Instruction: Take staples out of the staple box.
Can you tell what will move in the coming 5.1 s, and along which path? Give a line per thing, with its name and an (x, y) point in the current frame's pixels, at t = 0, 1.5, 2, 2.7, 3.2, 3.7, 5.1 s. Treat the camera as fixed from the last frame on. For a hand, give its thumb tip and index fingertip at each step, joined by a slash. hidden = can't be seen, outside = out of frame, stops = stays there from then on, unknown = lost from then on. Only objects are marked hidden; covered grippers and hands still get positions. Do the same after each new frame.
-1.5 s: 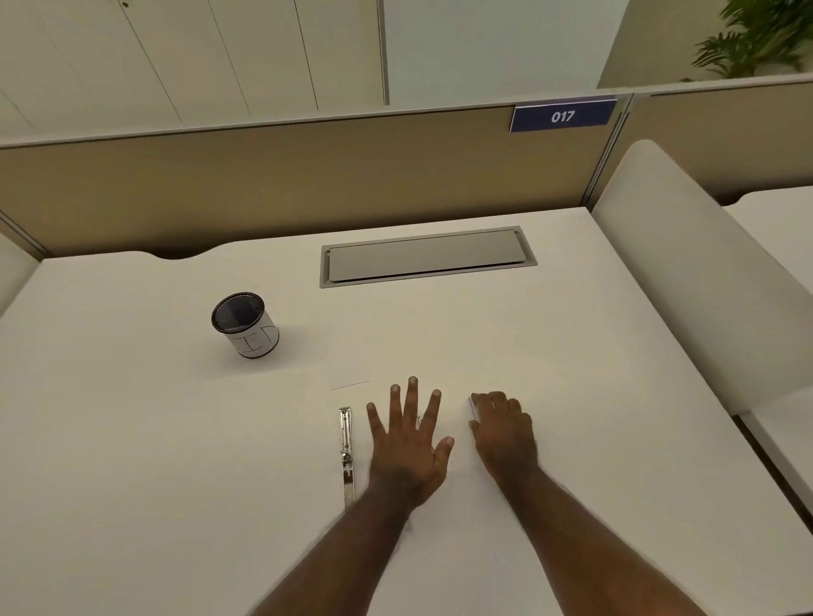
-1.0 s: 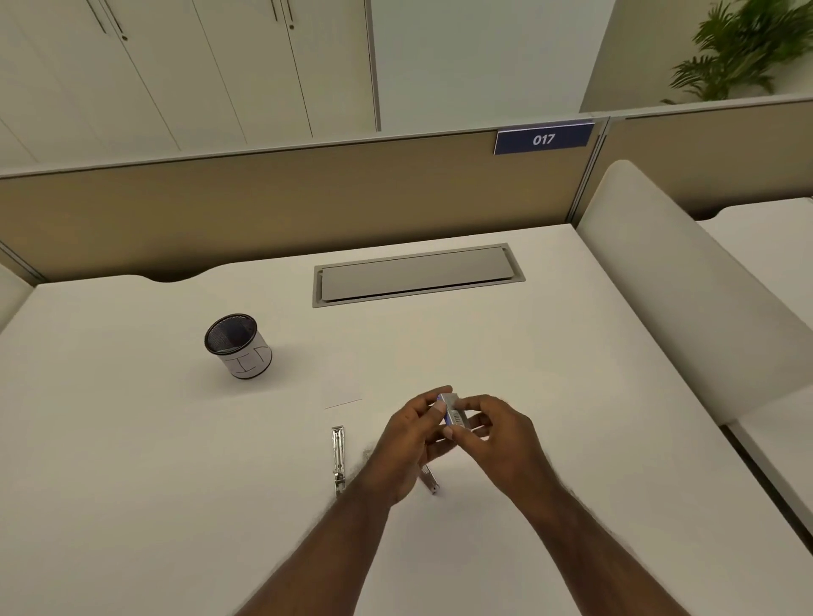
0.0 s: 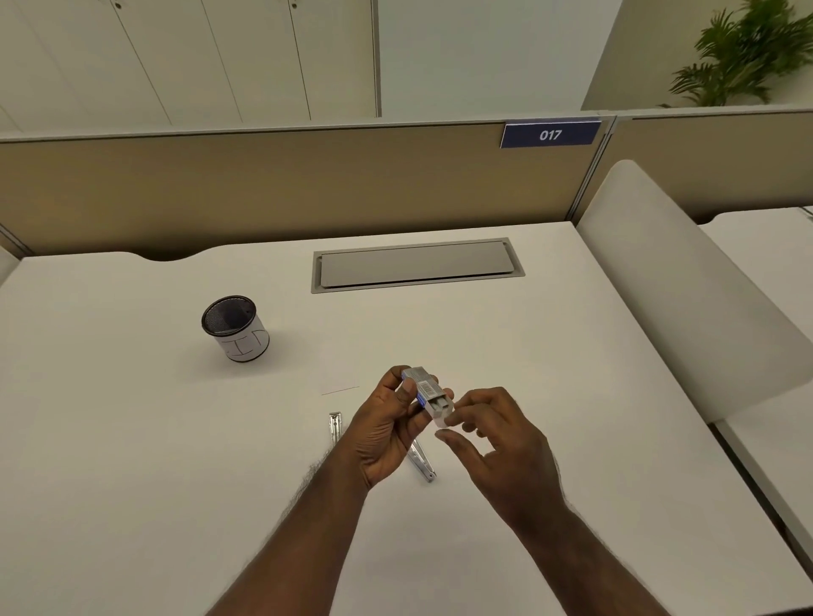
strip of staples: hidden hidden (444, 436) (434, 454) (438, 448) (443, 442) (445, 441)
left hand: (413, 381)/(423, 375) (428, 391)/(424, 383) (411, 379)/(421, 372) (432, 402)/(421, 355) (436, 399)/(437, 361) (445, 407)/(448, 360) (443, 397)/(449, 361)
right hand: (443, 428)/(451, 421) (447, 426)/(447, 423) (455, 440)/(455, 437) (442, 458)/(442, 452) (446, 454)/(446, 449) (451, 447)/(453, 443) (456, 442)/(456, 440)

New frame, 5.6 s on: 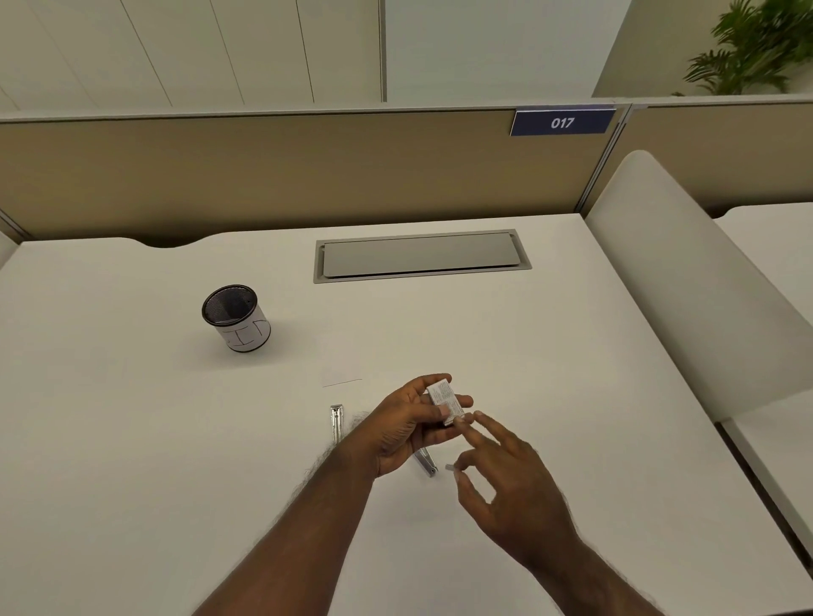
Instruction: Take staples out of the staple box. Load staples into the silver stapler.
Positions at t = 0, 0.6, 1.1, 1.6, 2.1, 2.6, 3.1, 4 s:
strip of staples: (451, 467) (480, 439) (466, 434) (372, 433) (341, 441) hidden hidden (344, 413)
silver stapler: (337, 427) (337, 427) (337, 427) (337, 427) (337, 427) (252, 447) (273, 451) (266, 438)
left hand: (450, 411)/(454, 383) (455, 415)/(451, 399) (439, 397)/(443, 386) (365, 429)/(374, 432) (335, 431)/(330, 424) (317, 402)/(338, 419) (330, 442)/(346, 428) (333, 417)/(350, 408)
right hand: (458, 474)/(457, 472) (482, 447)/(486, 446) (469, 441)/(471, 442) (369, 436)/(371, 433) (339, 449)/(331, 444) (333, 432)/(330, 445) (335, 430)/(326, 438) (345, 423)/(336, 410)

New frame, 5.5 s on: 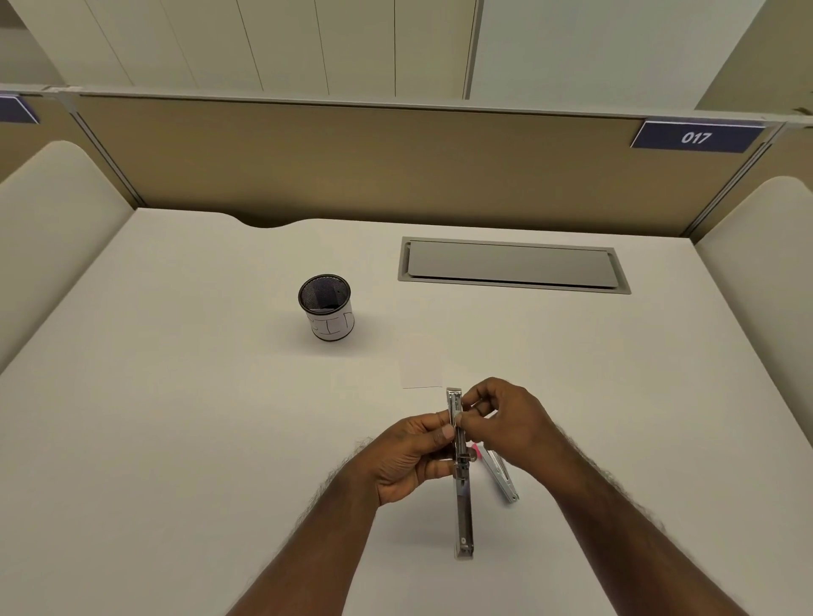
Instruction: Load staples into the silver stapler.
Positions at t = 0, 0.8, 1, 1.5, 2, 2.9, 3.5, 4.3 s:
silver stapler: (460, 466) (457, 464) (450, 450) (461, 457) (454, 436) (456, 442) (436, 473) (421, 462)
left hand: (457, 426)/(475, 417) (453, 422)/(470, 417) (443, 412)/(458, 406) (455, 419)/(470, 417) (442, 401)/(453, 387) (456, 445)/(463, 418) (424, 432)/(443, 450) (407, 399)/(410, 378)
right hand: (457, 418)/(463, 407) (467, 399)/(468, 404) (460, 445)/(468, 429) (467, 427)/(464, 425) (453, 483)/(462, 448) (458, 438)/(447, 435) (427, 469)/(435, 474) (410, 458)/(427, 453)

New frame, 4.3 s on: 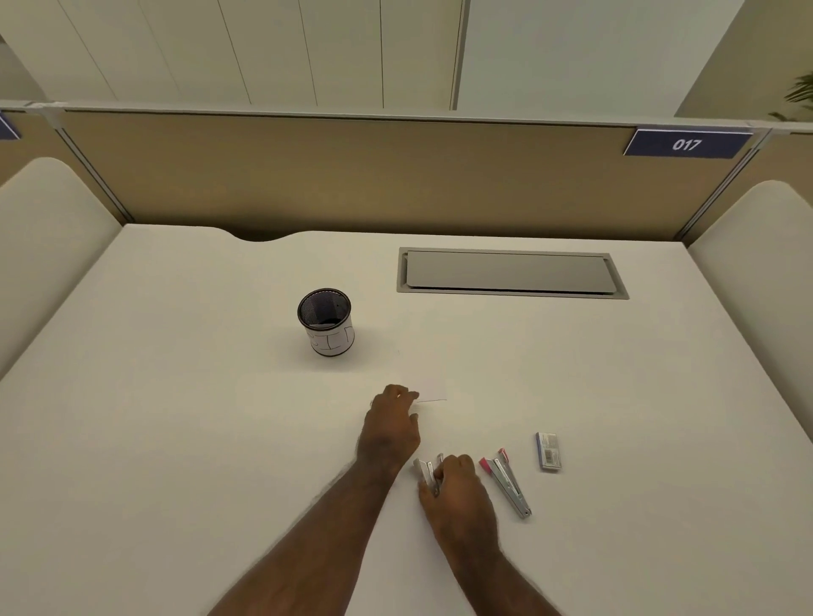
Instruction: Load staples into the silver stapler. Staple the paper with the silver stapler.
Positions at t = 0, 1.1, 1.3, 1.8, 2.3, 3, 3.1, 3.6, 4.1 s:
small pale lilac paper: (426, 385) (427, 374) (430, 384) (437, 372) (432, 378) stops
left hand: (412, 414)/(414, 392) (407, 394)/(409, 364) (415, 406)/(414, 375) (413, 383)/(424, 378) (428, 374)/(443, 383) (425, 375)/(433, 376) (425, 376)/(435, 374) stops
right hand: (419, 476)/(435, 470) (460, 410)/(465, 400) (451, 390)/(471, 376) (464, 378)/(464, 360) (430, 406)/(440, 363) (453, 372)/(452, 366) (453, 372)/(449, 374) (455, 377)/(454, 381) (455, 381)/(453, 381)

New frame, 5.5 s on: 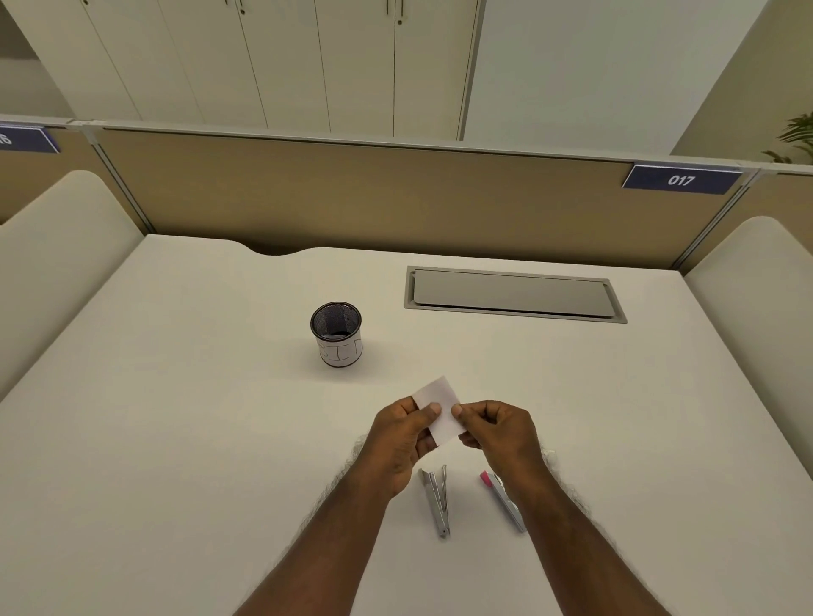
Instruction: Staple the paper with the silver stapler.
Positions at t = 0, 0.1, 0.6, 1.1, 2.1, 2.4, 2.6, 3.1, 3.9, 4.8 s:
silver stapler: (437, 500) (437, 500) (432, 487) (471, 456) (482, 421) (482, 418) (482, 417) (484, 421) (446, 464) (443, 493)
small pale lilac paper: (441, 410) (433, 408) (419, 393) (424, 388) (448, 407) (450, 409) (451, 409) (453, 418) (420, 404) (446, 367)
left hand: (436, 404)/(441, 396) (425, 404)/(431, 396) (407, 395)/(410, 381) (412, 388)/(411, 374) (434, 403)/(436, 386) (437, 403)/(442, 386) (437, 403)/(442, 387) (441, 410)/(447, 396) (407, 404)/(412, 398) (438, 372)/(435, 363)
right hand: (455, 405)/(455, 414) (459, 405)/(456, 422) (426, 493)/(441, 454) (460, 455)/(458, 431) (451, 413)/(453, 413) (453, 411)/(457, 414) (454, 412)/(457, 416) (455, 423)/(465, 428) (426, 456)/(451, 454) (469, 361)/(464, 362)

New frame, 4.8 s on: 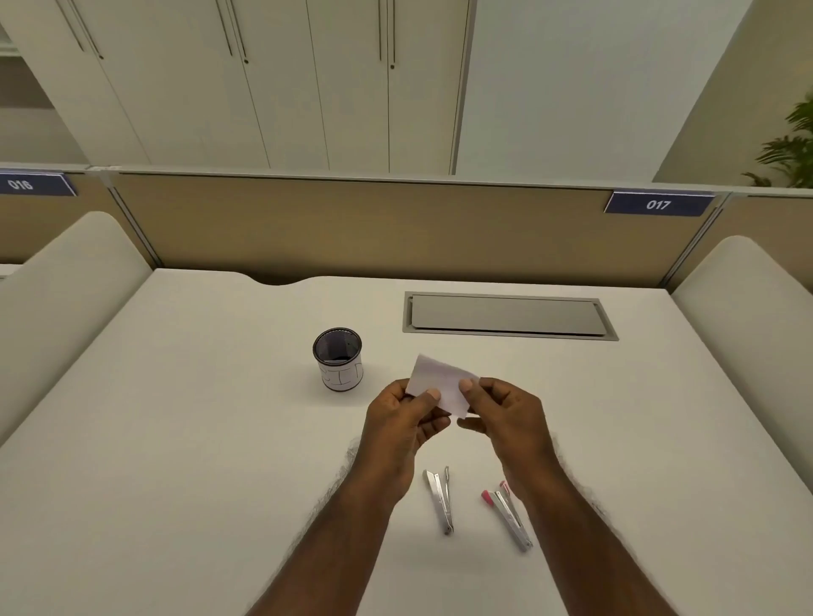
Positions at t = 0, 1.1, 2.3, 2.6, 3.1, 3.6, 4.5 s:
small pale lilac paper: (442, 385) (464, 317) (471, 321) (474, 317) (453, 323) (431, 370) (384, 374)
left hand: (435, 390)/(432, 381) (441, 305)/(449, 295) (438, 298)/(469, 298) (438, 303)/(427, 282) (452, 329)/(477, 320) (420, 351)/(424, 349) (343, 416)/(342, 391)
right hand: (464, 378)/(458, 380) (494, 312)/(492, 306) (510, 315)/(496, 323) (517, 313)/(503, 307) (445, 369)/(446, 341) (455, 353)/(457, 329) (403, 368)/(399, 361)

